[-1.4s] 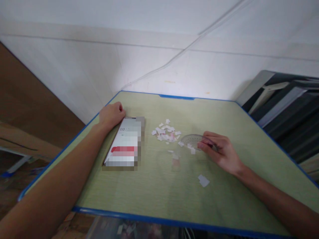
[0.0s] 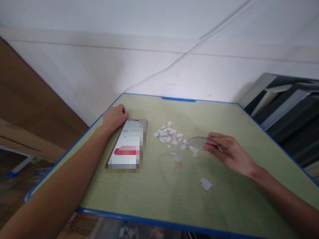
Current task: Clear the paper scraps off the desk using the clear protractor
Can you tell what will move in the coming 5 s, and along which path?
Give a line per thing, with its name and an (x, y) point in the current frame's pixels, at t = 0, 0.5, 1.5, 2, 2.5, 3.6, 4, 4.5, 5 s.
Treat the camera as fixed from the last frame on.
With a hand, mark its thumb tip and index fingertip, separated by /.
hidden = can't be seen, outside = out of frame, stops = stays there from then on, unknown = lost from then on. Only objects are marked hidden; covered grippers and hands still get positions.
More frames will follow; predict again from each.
clear plastic protractor: (202, 143) (204, 142) (201, 140) (209, 138) (197, 140) (195, 158) (204, 159) (199, 153) (197, 144)
pinkish paper scraps: (178, 163) (178, 163) (178, 163) (178, 163) (178, 163) (179, 168) (177, 172) stops
right hand: (203, 144)/(215, 156) (204, 143)/(213, 154) (200, 138)/(212, 150) (209, 139)/(218, 150) (198, 142)/(201, 150) (196, 155)/(196, 161) (205, 157)/(207, 165) (201, 157)/(203, 164) (199, 144)/(199, 151)

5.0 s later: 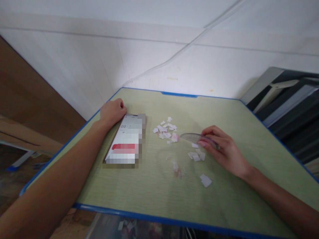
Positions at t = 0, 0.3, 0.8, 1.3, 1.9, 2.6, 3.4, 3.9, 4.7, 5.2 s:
clear plastic protractor: (197, 140) (199, 137) (198, 153) (204, 151) (203, 148) (215, 143) (197, 148) (206, 144) (205, 141) (204, 142)
right hand: (200, 141)/(199, 147) (201, 139)/(201, 146) (200, 150)/(202, 159) (204, 149)/(208, 158) (204, 146)/(205, 154) (211, 143)/(213, 151) (198, 149)/(198, 155) (207, 143)/(209, 152) (208, 140)/(207, 146) (205, 142)/(204, 148)

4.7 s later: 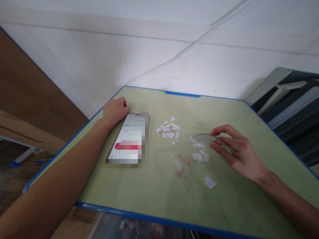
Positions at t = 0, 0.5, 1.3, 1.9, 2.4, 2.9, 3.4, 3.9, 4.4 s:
clear plastic protractor: (209, 142) (208, 143) (213, 138) (208, 141) (213, 144) (212, 152) (224, 175) (209, 139) (213, 138)
right hand: (213, 141)/(211, 147) (210, 143)/(208, 148) (214, 139)/(213, 144) (210, 140)/(210, 146) (213, 144)/(214, 152) (213, 151)/(213, 159) (224, 172)/(232, 179) (209, 141)/(205, 145) (214, 140)/(213, 146)

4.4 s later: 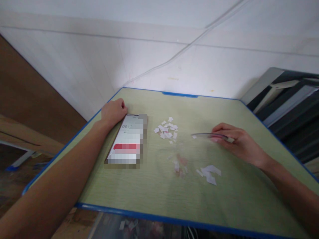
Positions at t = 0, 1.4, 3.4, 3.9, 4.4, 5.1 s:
clear plastic protractor: (210, 137) (238, 201) (236, 224) (220, 161) (205, 160) (185, 160)
larger white paper scraps: (209, 174) (242, 209) hidden hidden hidden hidden
right hand: (211, 139)/(210, 145) (234, 192)/(238, 200) (247, 238)/(264, 222) (219, 163)/(224, 172) unknown

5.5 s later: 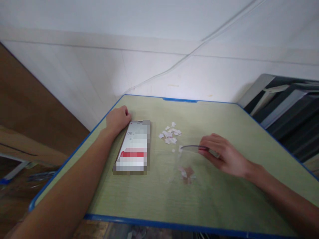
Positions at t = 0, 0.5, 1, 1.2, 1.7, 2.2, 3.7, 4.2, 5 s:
clear plastic protractor: (197, 151) (198, 150) (203, 164) (202, 151) (197, 142) (193, 155) (166, 192) (176, 180) (199, 130)
pinkish paper scraps: (187, 175) (187, 175) (187, 175) (187, 175) (187, 175) (187, 175) (173, 215) hidden hidden
right hand: (198, 147)/(201, 155) (199, 150)/(203, 159) (203, 160)/(209, 170) (202, 150)/(207, 160) (199, 143)/(201, 149) (194, 156)/(199, 166) (174, 192)/(160, 180) (182, 183)/(169, 175) (199, 132)/(194, 133)

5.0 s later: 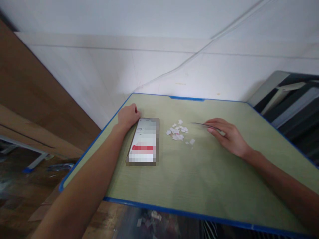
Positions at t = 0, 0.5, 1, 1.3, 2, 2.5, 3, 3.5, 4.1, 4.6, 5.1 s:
clear plastic protractor: (206, 127) (203, 128) (199, 130) (189, 115) (207, 143) (202, 156) (216, 154) (217, 153) (220, 153) (218, 146) (217, 150)
pile of white paper scraps: (177, 131) (177, 131) (178, 132) (177, 133) (185, 147) (174, 156) stops
right hand: (207, 129)/(201, 130) (203, 129)/(201, 135) (198, 129)/(195, 134) (187, 114)/(184, 116) (214, 146)/(206, 146) (207, 155)/(201, 158) (221, 155)/(215, 159) (220, 154)/(215, 160) (221, 151)/(222, 159) (220, 146)/(219, 153) (218, 148)/(219, 156)

